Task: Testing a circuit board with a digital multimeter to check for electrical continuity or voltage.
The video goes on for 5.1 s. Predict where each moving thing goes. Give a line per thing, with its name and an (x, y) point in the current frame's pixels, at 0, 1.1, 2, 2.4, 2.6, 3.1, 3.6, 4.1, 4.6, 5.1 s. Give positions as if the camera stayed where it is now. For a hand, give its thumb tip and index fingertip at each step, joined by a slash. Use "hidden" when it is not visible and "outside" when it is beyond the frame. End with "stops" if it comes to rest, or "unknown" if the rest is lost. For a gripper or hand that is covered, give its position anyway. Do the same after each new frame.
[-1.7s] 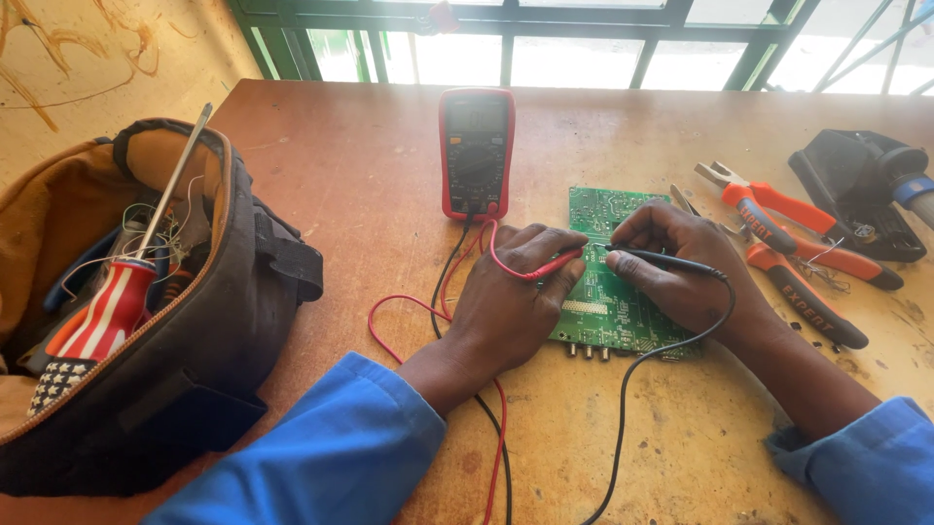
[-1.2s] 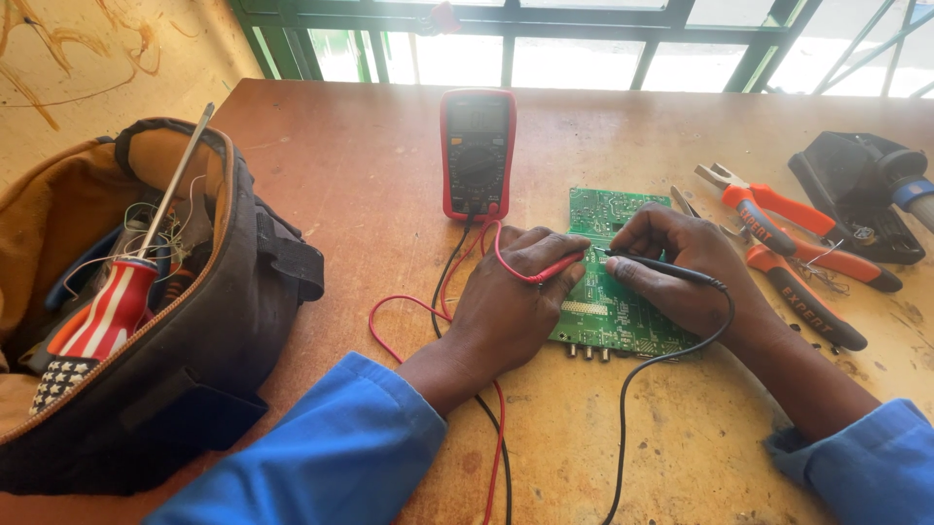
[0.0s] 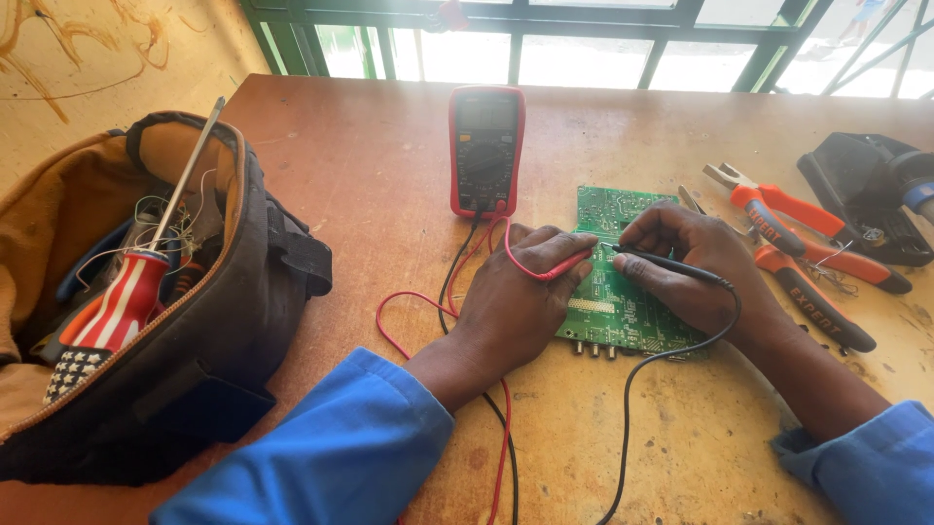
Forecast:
red multimeter probe: (568, 264) (567, 266) (566, 265) (552, 254) stops
black multimeter probe: (673, 265) (720, 217) (699, 227) (709, 227) (691, 245) (678, 257) (674, 270) stops
left hand: (590, 266)/(597, 242) (588, 268)/(596, 244) (588, 267)/(596, 245) (578, 253)/(580, 239) (579, 254)/(580, 240) (581, 258)/(584, 246) (579, 256)/(581, 245) (579, 257)/(584, 242) (581, 257)/(586, 243) (579, 249)/(586, 236)
right hand: (617, 260)/(624, 251) (682, 211)/(673, 202) (661, 219)/(657, 207) (662, 208)/(663, 206) (641, 223)/(631, 238) (629, 248)/(616, 247) (615, 262)/(615, 254) (616, 260)/(618, 253) (616, 261)/(617, 253) (625, 261)/(621, 248)

